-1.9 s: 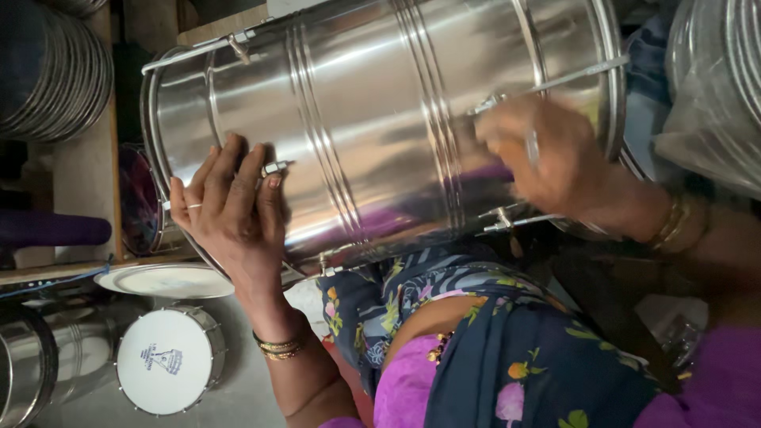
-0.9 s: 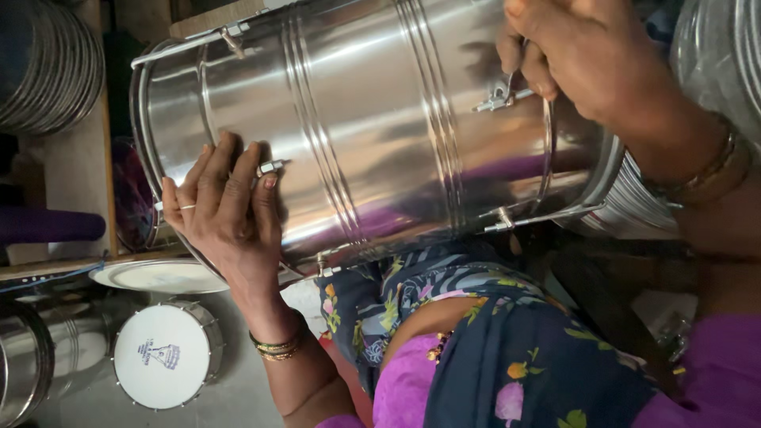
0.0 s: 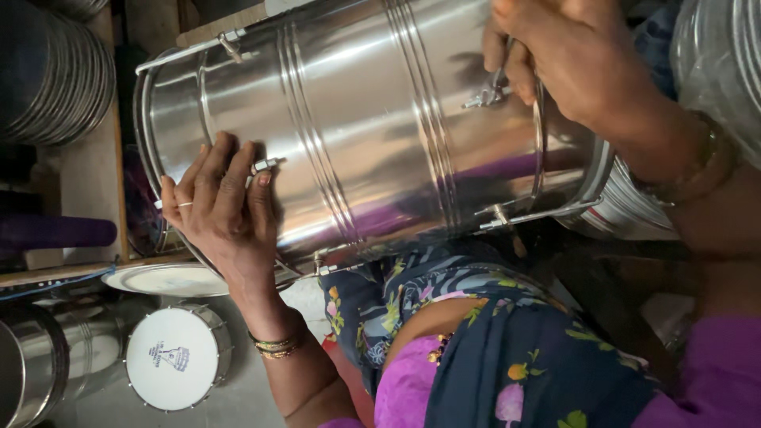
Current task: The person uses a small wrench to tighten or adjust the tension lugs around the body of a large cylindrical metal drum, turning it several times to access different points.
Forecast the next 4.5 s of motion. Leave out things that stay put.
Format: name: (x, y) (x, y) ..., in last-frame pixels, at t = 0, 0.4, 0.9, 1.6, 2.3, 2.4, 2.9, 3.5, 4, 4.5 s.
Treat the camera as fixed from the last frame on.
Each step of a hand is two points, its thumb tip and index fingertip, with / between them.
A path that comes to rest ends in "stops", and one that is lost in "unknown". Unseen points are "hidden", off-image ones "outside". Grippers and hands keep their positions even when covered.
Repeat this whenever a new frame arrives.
small metal wrench: (502, 62) (488, 61) (493, 109) (550, 95) (501, 43) (513, 77) (551, 57) (517, 86) (556, 55) hidden
left hand: (265, 168)/(251, 147) (265, 167)/(250, 147) (265, 168)/(251, 147) (271, 153)/(255, 134) (283, 151)/(263, 129) (282, 154)/(265, 131) stops
right hand: outside/(495, 28) outside/(479, 26) (493, 120)/(502, 122) (564, 108)/(582, 89) (511, 13)/(509, 28) (529, 53)/(531, 62) (596, 37)/(580, 48) (528, 95)/(525, 96) (616, 42)/(592, 41) unknown

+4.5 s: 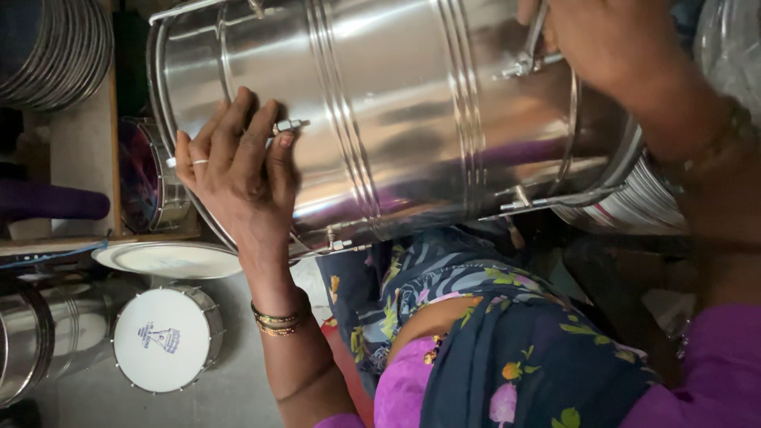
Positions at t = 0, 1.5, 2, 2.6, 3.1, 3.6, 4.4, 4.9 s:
large cylindrical steel drum: (400, 109) (398, 107) (399, 112) (398, 113) (422, 116) (406, 116) (409, 114) (402, 116)
small metal wrench: hidden (515, 25) (581, 41) (568, 50) (449, 66) (332, 123) (331, 111) (313, 76)
left hand: (291, 129)/(275, 106) (284, 128)/(270, 106) (284, 136)/(269, 114) (272, 135)/(246, 103) (220, 143)/(187, 144) (209, 149)/(183, 145) (214, 148)/(188, 143) (203, 147)/(180, 142)

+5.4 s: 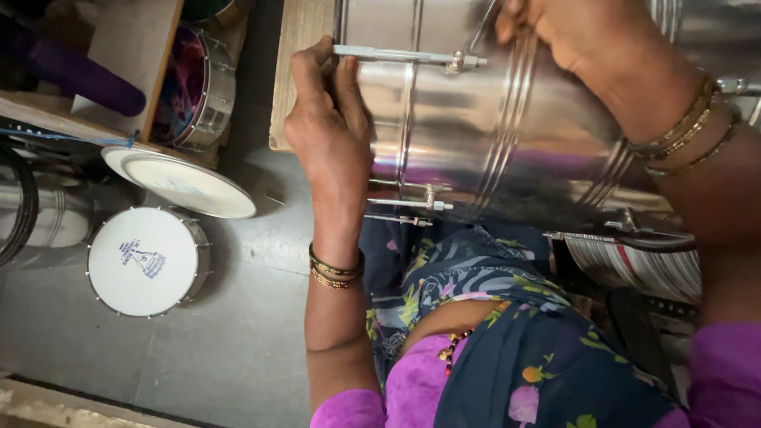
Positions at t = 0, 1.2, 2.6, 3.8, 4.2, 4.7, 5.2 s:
large cylindrical steel drum: (577, 95) (585, 97) (574, 97) (588, 101) (592, 100) (593, 102) (599, 98)
small metal wrench: (489, 14) (496, 10) (503, 73) (494, 65) (507, 96) (486, 105) (493, 108)
left hand: (345, 61)/(326, 45) (347, 60)/(327, 44) (350, 98)/(330, 77) (353, 108)/(333, 85) (351, 114)/(327, 84) (353, 117)/(331, 91) (356, 118)/(335, 92)
right hand: outside outside/(516, 5) (542, 38)/(538, 19) (511, 5)/(502, 28) (502, 86)/(491, 91) (496, 134)/(493, 139) (517, 122)/(501, 127)

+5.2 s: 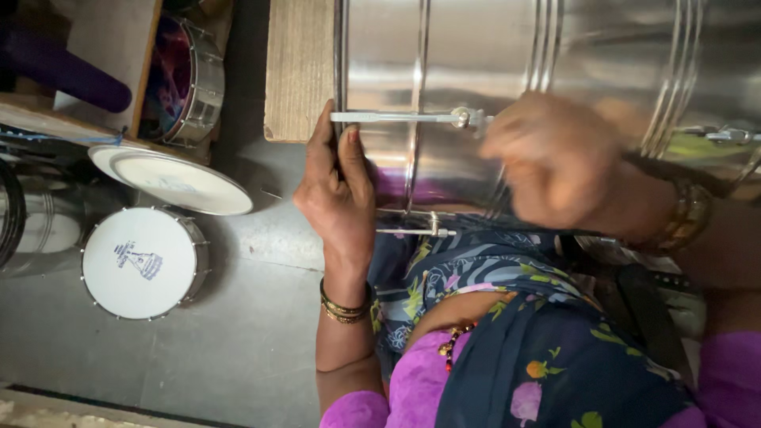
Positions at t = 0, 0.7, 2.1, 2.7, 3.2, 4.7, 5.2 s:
large cylindrical steel drum: (601, 101) (596, 104) (586, 111) (589, 93) (577, 106) (551, 98) (516, 79)
small metal wrench: (490, 120) (490, 102) (490, 77) hidden hidden outside outside
left hand: (346, 129)/(323, 102) (343, 134)/(320, 108) (338, 115)/(317, 87) (329, 139)/(314, 113) (345, 116)/(294, 51) (266, 92)/(272, 105) (190, 140)/(211, 157)
right hand: (516, 134)/(500, 140) (509, 69)/(516, 34) (505, 24)/outside (732, 42)/(755, 7) outside outside outside

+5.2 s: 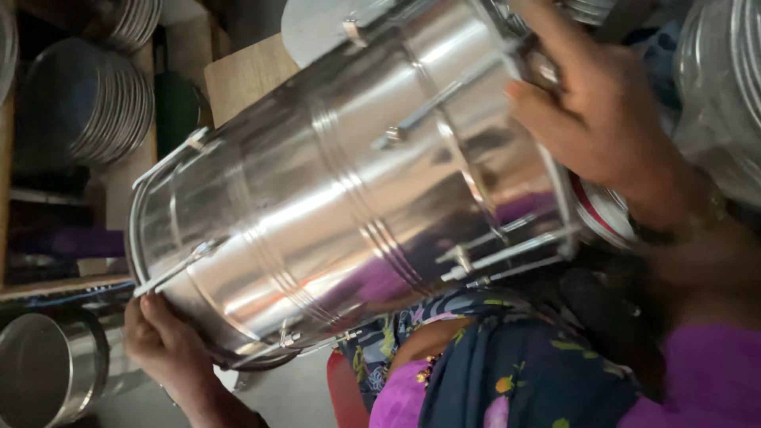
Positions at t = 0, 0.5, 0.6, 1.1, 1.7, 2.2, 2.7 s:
large cylindrical steel drum: (351, 190) (352, 174) (344, 179) (339, 177) (337, 175) (345, 161) (351, 147)
small metal wrench: (547, 71) (544, 55) (545, 60) (542, 103) (437, 58) (491, 101) (602, 197)
left hand: (143, 296)/(167, 300) (137, 277)/(154, 277) (133, 280)/(155, 280) (140, 251)/(157, 255) (131, 238)/(133, 230) (147, 240)/(145, 226) (173, 265)/(169, 251)
right hand: (513, 85)/(518, 6) (527, 60)/outside (523, 62)/(533, 8) (513, 92)/(524, 48) (446, 56)/outside (479, 98)/(514, 28) (578, 166)/(615, 132)

